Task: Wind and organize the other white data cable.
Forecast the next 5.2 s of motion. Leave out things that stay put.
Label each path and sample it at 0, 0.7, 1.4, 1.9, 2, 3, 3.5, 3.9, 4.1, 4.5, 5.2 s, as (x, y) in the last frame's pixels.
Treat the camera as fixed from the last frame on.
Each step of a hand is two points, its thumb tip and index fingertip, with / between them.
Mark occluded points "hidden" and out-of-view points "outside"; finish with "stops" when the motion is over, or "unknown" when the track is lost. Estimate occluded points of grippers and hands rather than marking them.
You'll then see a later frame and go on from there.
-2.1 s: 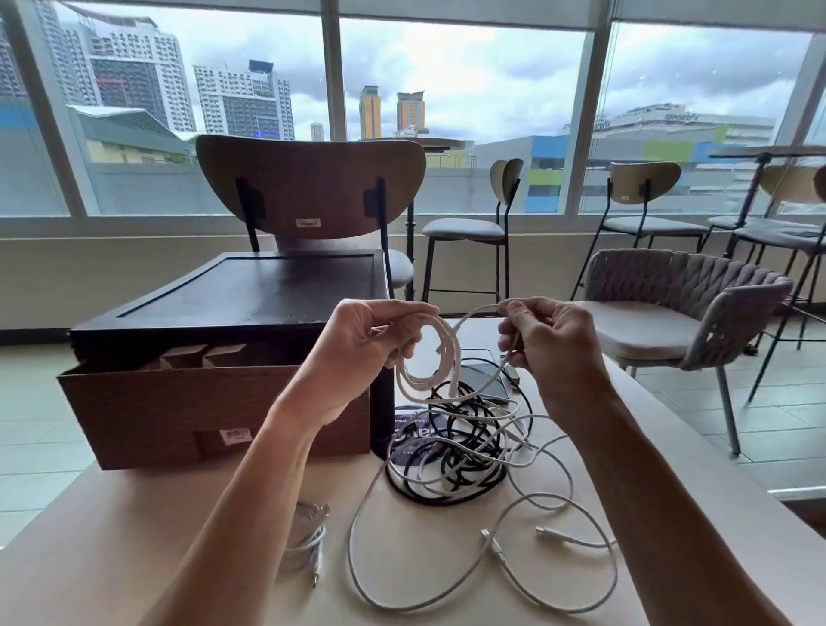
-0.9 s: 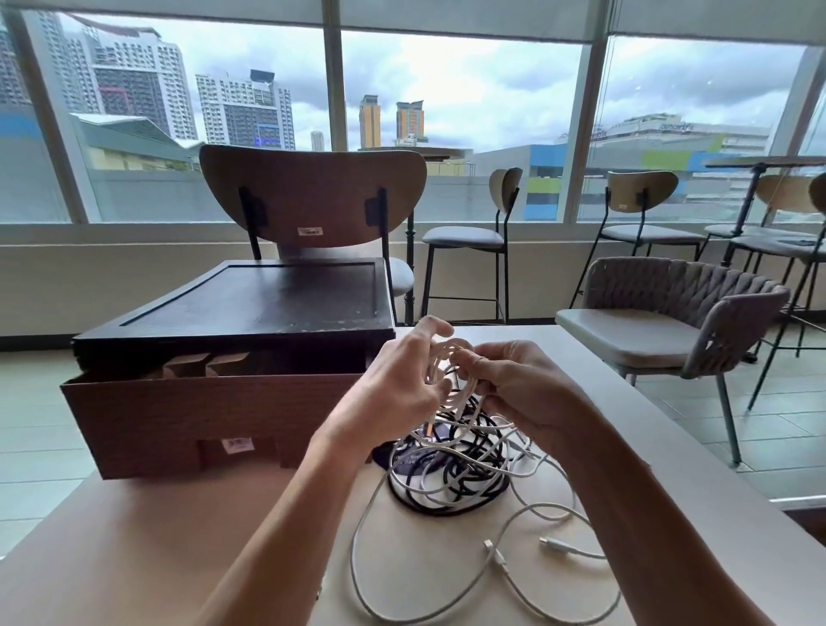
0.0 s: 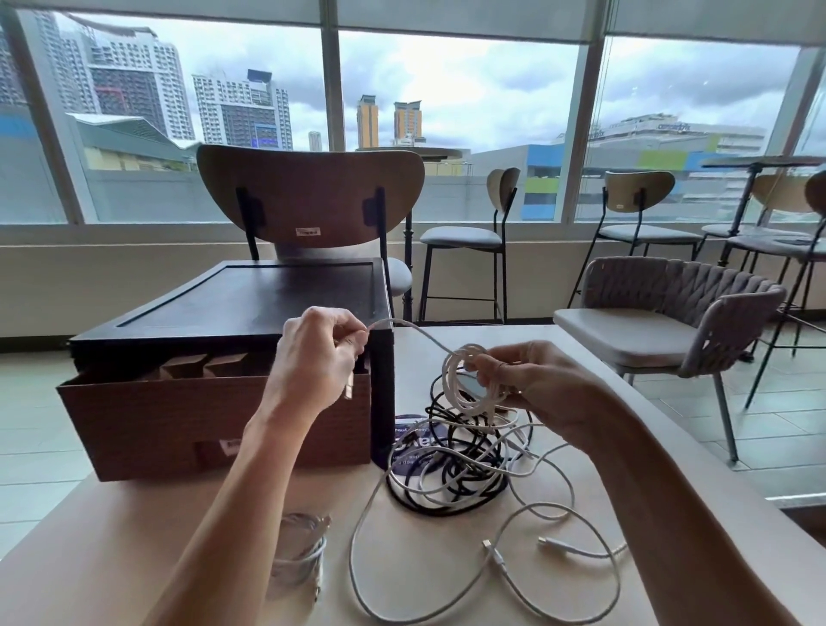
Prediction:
white USB data cable: (467, 378) (455, 352) (455, 350) (455, 349) (454, 350) (403, 328) (430, 331) (455, 339) (450, 353) (447, 351) (286, 576)
left hand: (364, 334)/(371, 336) (401, 319)/(412, 320) (425, 335)/(442, 336) (463, 345)/(460, 337) (454, 349)/(454, 339) (392, 324)/(386, 320) (406, 310)/(416, 321) (434, 316)/(447, 332) (440, 333)/(445, 330) (433, 318)/(441, 325) (308, 499)/(311, 515)
right hand: (473, 359)/(468, 379) (462, 329)/(443, 338) (469, 327)/(443, 329) (466, 326)/(449, 325) (466, 330)/(449, 324) (469, 362)/(465, 352) (468, 340)/(463, 315) (455, 332)/(443, 310) (446, 345)/(437, 316) (453, 332)/(437, 329) (304, 508)/(308, 512)

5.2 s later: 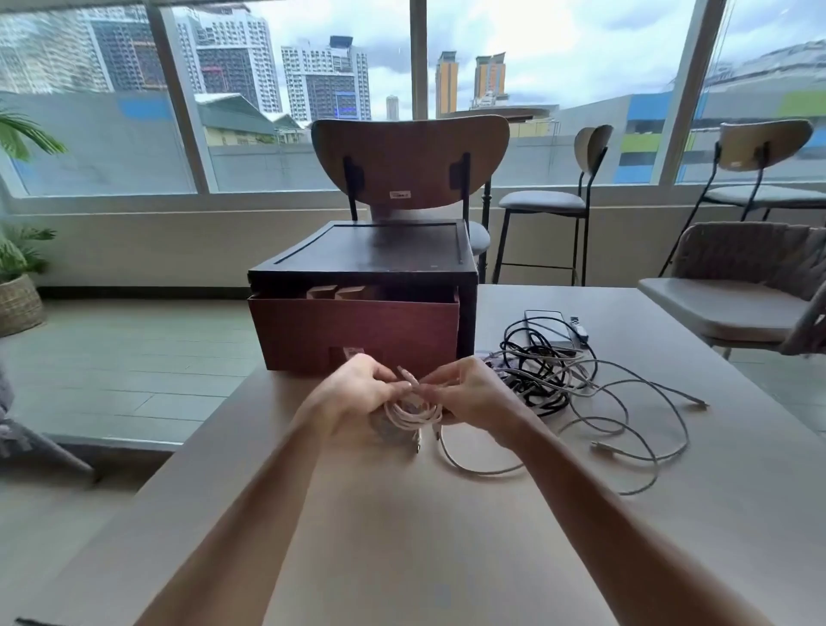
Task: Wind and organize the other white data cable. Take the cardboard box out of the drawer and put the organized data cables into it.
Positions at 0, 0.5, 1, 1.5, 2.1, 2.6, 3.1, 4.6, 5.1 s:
white USB data cable: (412, 407) (419, 460) stops
reddish-brown woven drawer: (357, 334) (357, 334) (357, 334) (355, 339) (344, 350) (331, 368) (337, 368) (331, 374) (331, 374)
white cardboard box: hidden hidden hidden hidden hidden (361, 320) (361, 320) (361, 286) (461, 331)
left hand: (413, 386)/(414, 398) (405, 390)/(398, 399) (327, 279)/(331, 286) (336, 298)/(340, 282) (345, 313)/(339, 319) (326, 334)/(321, 341) (349, 323)/(327, 326) (298, 206)/(291, 216) (379, 239)/(371, 250)
right hand: (411, 389)/(413, 395) (425, 413)/(440, 415) (432, 282)/(430, 277) (430, 298)/(428, 263) (419, 269)/(414, 265) (414, 271)/(419, 267) (423, 273)/(421, 264) (414, 242)/(438, 215) (497, 285)/(496, 270)

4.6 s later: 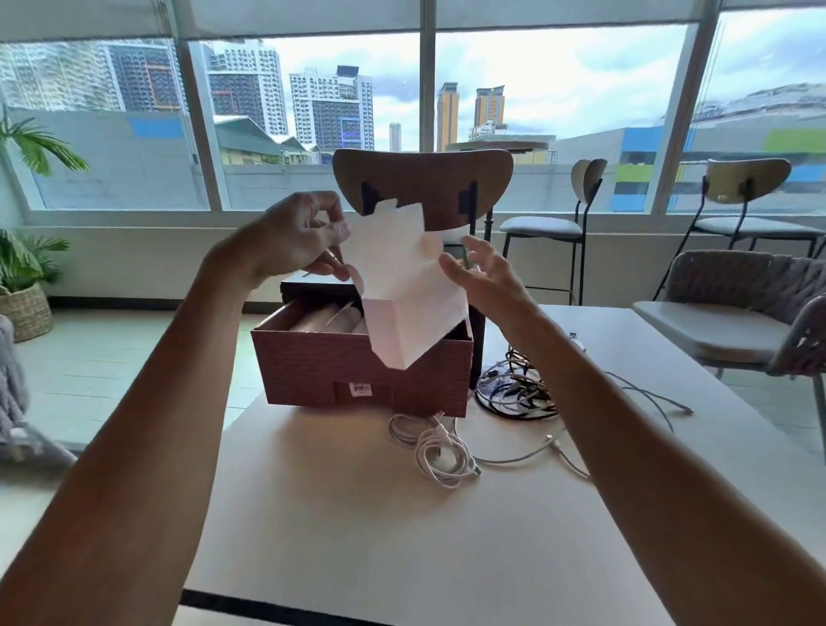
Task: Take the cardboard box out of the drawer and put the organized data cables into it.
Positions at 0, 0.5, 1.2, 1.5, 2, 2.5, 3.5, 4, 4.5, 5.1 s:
white USB data cable: (445, 457) (445, 457) (446, 454) (453, 446) (506, 371) (566, 379) hidden hidden hidden hidden
small coiled white cable: (409, 430) (409, 430) (409, 430) (409, 430) (409, 430) (409, 430) (409, 430) (422, 432) (432, 379) (507, 387)
white cardboard box: (407, 290) (484, 330) (540, 385) (542, 397) (536, 418) (539, 426) stops
left hand: (348, 226)/(342, 234) (411, 255)/(405, 264) (448, 445)/(462, 431) (451, 437)/(455, 433) (506, 385)/(494, 376) (570, 374)/(555, 364) (521, 385)/(528, 394) (418, 459)/(417, 444) (443, 370)/(436, 383) (502, 380)/(514, 377)
right hand: (440, 258)/(458, 237) (510, 296)/(509, 284) (572, 350)/(574, 345) (579, 361)/(578, 355) (628, 362)/(572, 372) (621, 362)/(567, 371) (616, 366)/(564, 380) (623, 367)/(570, 383) (622, 370)/(570, 384) (616, 374)/(574, 387)

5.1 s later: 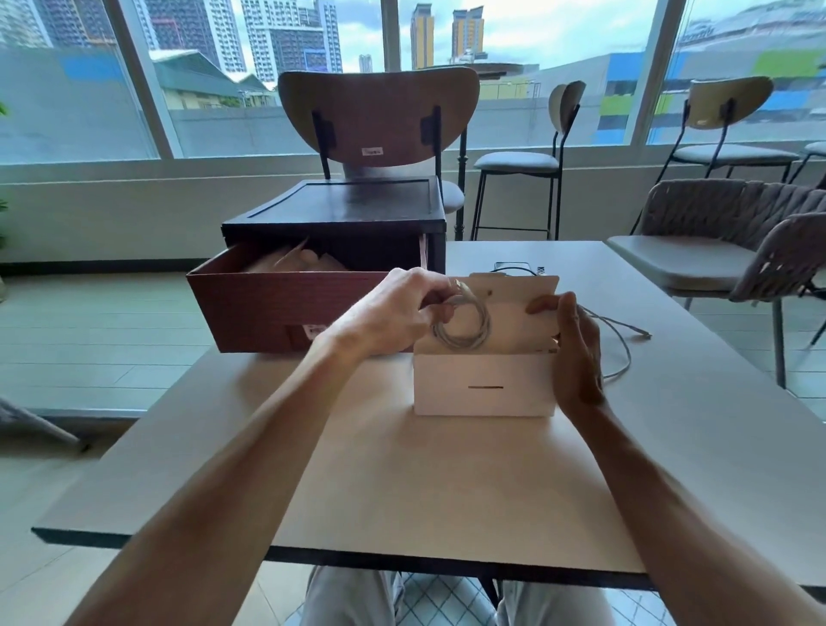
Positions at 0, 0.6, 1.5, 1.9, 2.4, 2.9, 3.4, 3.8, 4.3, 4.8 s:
white cardboard box: (484, 355) (488, 349) (461, 197) (446, 152) (437, 184) (433, 178) (418, 161) (418, 164) (418, 169) (404, 179)
left hand: (452, 312)/(465, 308) (445, 310)/(445, 308) (415, 223)/(387, 188) (398, 160)/(382, 157) (399, 171)/(396, 160) (415, 172)/(398, 151) (411, 171)/(374, 164) (421, 179)/(402, 169) (413, 188)/(410, 164) (399, 195)/(407, 164)
right hand: (568, 298)/(528, 316) (559, 298)/(533, 314) (557, 180)/(545, 162) (541, 130)/(523, 147) (513, 175)/(497, 168) (495, 162)/(490, 155) (456, 185)/(501, 140) (437, 201)/(494, 141) (444, 204)/(472, 152) (451, 188)/(457, 175)

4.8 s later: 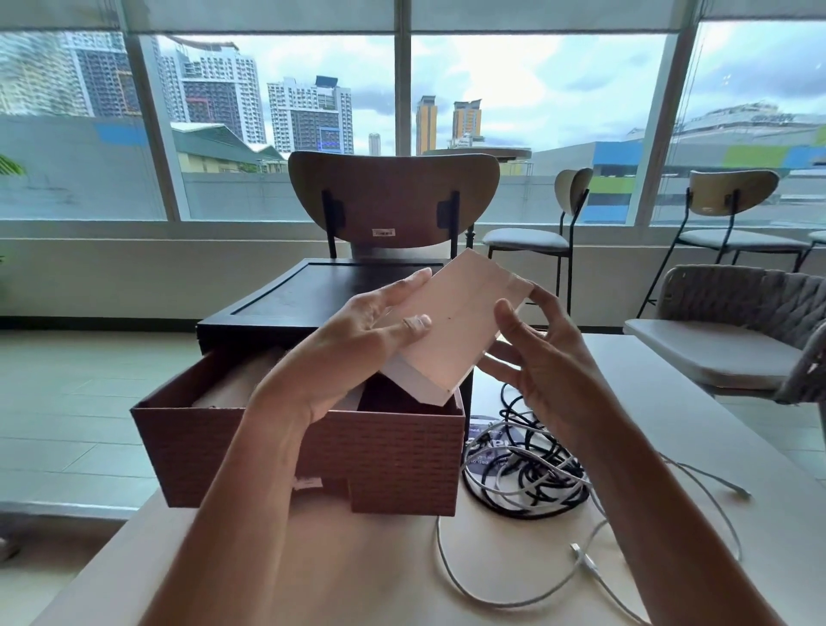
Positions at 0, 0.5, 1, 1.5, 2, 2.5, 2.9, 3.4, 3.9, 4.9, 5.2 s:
white cardboard box: (452, 323) (377, 346) (404, 395) (414, 396) (409, 403) stops
white cardboard box with cable picture: hidden hidden hidden hidden hidden hidden hidden (284, 374) (286, 369) (355, 376) (336, 525)
left hand: (429, 318)/(439, 274) (347, 311)/(379, 319) (390, 368)/(407, 382) (403, 385)/(389, 417) (426, 347)/(430, 351) (471, 338)/(479, 338) (298, 372)/(267, 367) (255, 392)/(252, 391) (301, 399)/(281, 398) (266, 349)/(284, 347) (253, 514)/(266, 517)
right hand: (498, 309)/(500, 286) (462, 341)/(455, 329) (474, 338)/(450, 341) (476, 336)/(448, 342) (490, 336)/(466, 336) (509, 335)/(488, 328) (418, 395)/(410, 368) (421, 404)/(411, 378) (424, 404)/(413, 378) (456, 456)/(465, 347) (485, 449)/(476, 403)

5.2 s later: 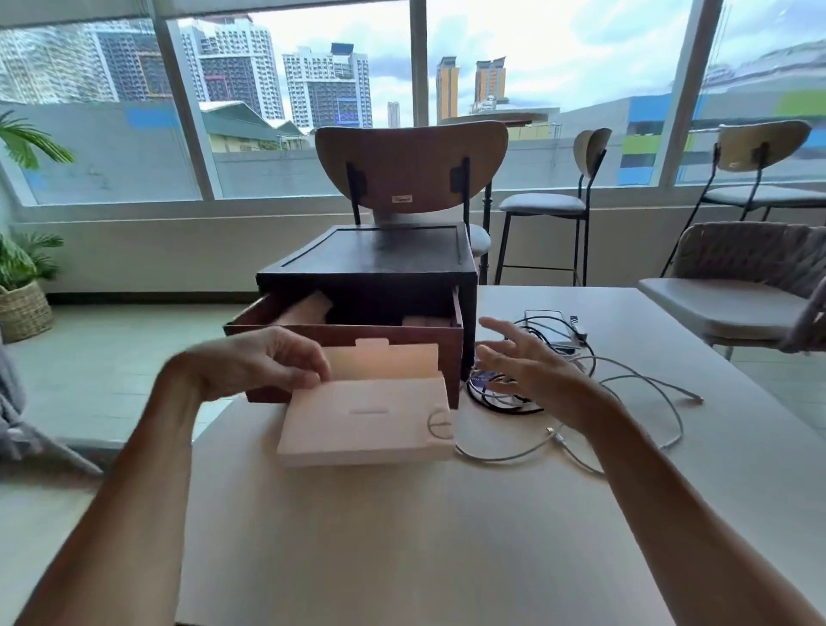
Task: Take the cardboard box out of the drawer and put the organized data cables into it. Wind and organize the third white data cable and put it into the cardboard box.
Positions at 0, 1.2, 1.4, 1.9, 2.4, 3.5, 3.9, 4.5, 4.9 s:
white cardboard box with cable picture: (369, 410) (398, 451) stops
long white data cable: (521, 454) (521, 454) (521, 454) (521, 454) (530, 450) (534, 295) (498, 277) (521, 254) (521, 246)
left hand: (314, 388)/(322, 391) (349, 334)/(301, 313) (355, 326)/(306, 307) (379, 312)/(361, 285) (520, 452)/(506, 440) (499, 300)/(506, 300) (452, 250)/(473, 244) (537, 282)/(520, 239) (514, 266)/(483, 200)
right hand: (477, 352)/(473, 324) (476, 293)/(469, 296) (479, 299)/(475, 300) (493, 329)/(483, 327) (564, 437)/(568, 431) (595, 252)/(607, 212) (561, 278)/(584, 258) (542, 277)/(549, 235) (558, 271)/(553, 240)

